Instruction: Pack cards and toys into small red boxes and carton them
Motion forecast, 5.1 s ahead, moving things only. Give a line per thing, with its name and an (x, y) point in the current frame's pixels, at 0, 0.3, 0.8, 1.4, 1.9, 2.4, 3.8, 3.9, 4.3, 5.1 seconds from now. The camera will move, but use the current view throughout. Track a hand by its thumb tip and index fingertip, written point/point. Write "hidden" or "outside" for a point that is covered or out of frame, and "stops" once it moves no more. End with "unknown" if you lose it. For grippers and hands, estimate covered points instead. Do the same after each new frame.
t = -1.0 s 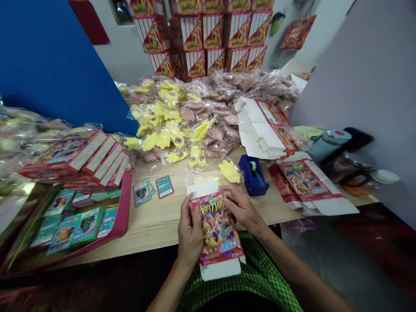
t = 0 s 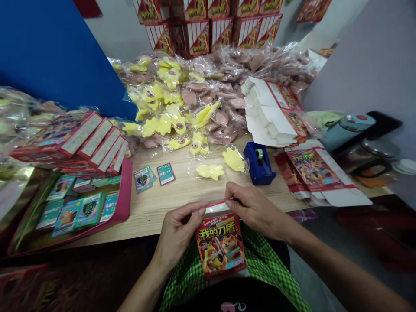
small red printed box: (220, 243) (215, 247) (213, 250) (204, 189) (207, 191) (208, 189) (182, 211) (178, 212) (177, 205) (211, 191)
yellow toy in clear bag: (210, 171) (210, 171) (210, 171) (210, 171) (210, 171) (210, 171) (206, 170) (209, 168) (221, 190) (213, 178)
left hand: (207, 212)/(209, 205) (200, 218)/(205, 215) (199, 231)/(204, 221) (192, 195)/(200, 188) (201, 197)/(206, 192) (199, 196)/(199, 198) (181, 223)/(177, 205) (182, 226)/(184, 201) (184, 220)/(178, 186) (228, 210)/(199, 168)
right hand: (226, 202)/(232, 209) (224, 214)/(227, 221) (223, 223)/(223, 229) (268, 169)/(267, 171) (272, 185)/(274, 192) (207, 194)/(207, 160) (219, 180)/(205, 167) (218, 175)/(206, 164) (226, 182)/(216, 186) (221, 174)/(216, 177)

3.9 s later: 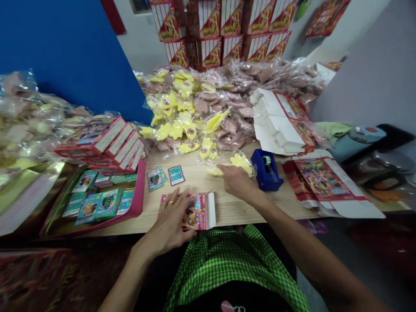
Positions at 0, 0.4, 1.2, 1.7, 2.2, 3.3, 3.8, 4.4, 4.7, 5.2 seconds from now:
small red printed box: (186, 211) (187, 204) (219, 193) (223, 205) (223, 205) (223, 190) (212, 175) (215, 179) stops
yellow toy in clear bag: (218, 172) (228, 193) (219, 181) hidden hidden hidden hidden hidden hidden hidden
teal trading card with dark border: (176, 175) (176, 175) (176, 175) (176, 175) (176, 183) (246, 159) (217, 167) hidden hidden hidden
green trading card: (155, 179) (155, 179) (155, 179) hidden hidden (246, 161) hidden hidden hidden hidden
left hand: (190, 224)/(193, 201) (193, 219)/(188, 186) (236, 212)/(210, 170) (160, 188)/(165, 173) unknown
right hand: (226, 178)/(215, 168) (234, 185)/(224, 189) (231, 176)/(225, 178) (180, 183)/(173, 172) (180, 188)/(178, 188) (263, 156)/(255, 147) (235, 175)/(223, 162) (231, 179)/(223, 170) (234, 176)/(228, 177) (236, 185)/(228, 181)

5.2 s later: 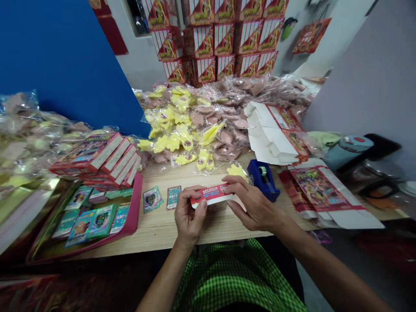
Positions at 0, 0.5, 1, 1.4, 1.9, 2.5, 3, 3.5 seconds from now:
small red printed box: (212, 196) (211, 197) (220, 192) (233, 196) stops
left hand: (203, 201)/(200, 196) (204, 207)/(209, 199) (215, 198)/(221, 193) (228, 202)/(234, 196) (231, 204)/(235, 199) (233, 203)/(234, 204) (231, 204)/(237, 195) (232, 203)/(241, 195)
right hand: (232, 199)/(224, 195) (233, 201)/(229, 204) (264, 182)/(258, 179) (271, 184)/(270, 188) (274, 206)/(270, 206) (250, 202)/(249, 210) (241, 201)/(236, 175) (238, 203)/(241, 180)

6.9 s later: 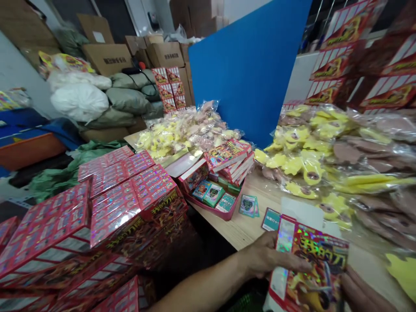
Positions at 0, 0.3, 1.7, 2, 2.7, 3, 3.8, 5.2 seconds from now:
small red printed box: (311, 264) (342, 268) hidden outside (397, 310) outside outside (321, 279)
yellow toy in clear bag: (403, 273) (403, 273) (403, 273) (403, 273) (403, 273) (403, 273) (403, 273) outside
left hand: (316, 272)/(320, 256) (332, 283)/(327, 263) unknown

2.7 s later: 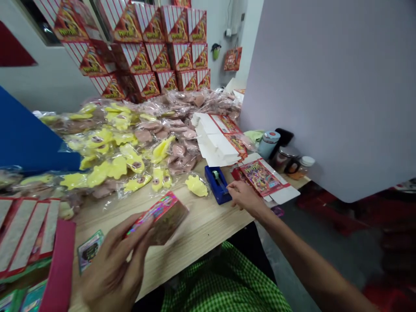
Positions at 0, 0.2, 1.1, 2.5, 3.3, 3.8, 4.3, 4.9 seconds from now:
small red printed box: (167, 235) (167, 215) (166, 212) (167, 241) (170, 244) (189, 222) (184, 248) (184, 248)
yellow toy in clear bag: (196, 185) (196, 185) (196, 185) (195, 182) (196, 225) hidden hidden hidden
right hand: (228, 189)/(226, 190) (224, 188)/(226, 191) (163, 216)/(162, 189) (203, 190)/(196, 186) (196, 217)/(195, 220) (168, 207)/(170, 211) (136, 246)/(124, 242) (135, 241)/(134, 248)

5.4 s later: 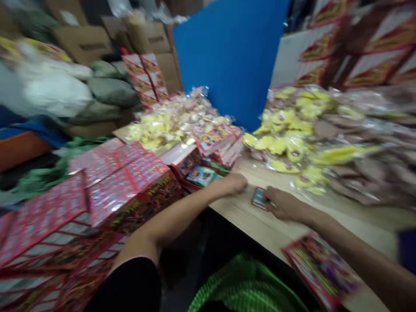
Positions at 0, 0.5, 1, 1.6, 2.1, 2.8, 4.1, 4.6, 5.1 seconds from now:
small red printed box: (323, 267) (323, 267) (339, 249) (336, 217) (341, 221) (347, 221) (414, 253) outside (412, 248)
teal trading card with dark border: (261, 198) (282, 183) (391, 225) (329, 208) hidden hidden hidden hidden hidden
green trading card: hidden (273, 184) (390, 228) hidden hidden hidden hidden hidden hidden
left hand: (250, 187)/(245, 185) (276, 175)/(267, 179) (342, 271)/(336, 213) (344, 235)/(306, 184) (317, 208)/(314, 198) (328, 210)/(323, 197) (379, 246)/(396, 251) (381, 247)/(399, 248) (378, 247)/(410, 252)
right hand: (265, 203)/(261, 204) (294, 185)/(284, 188) outside/(414, 219) (380, 230)/(382, 207) (370, 235)/(357, 222) (370, 233)/(355, 220) outside outside (396, 251)/(407, 227)

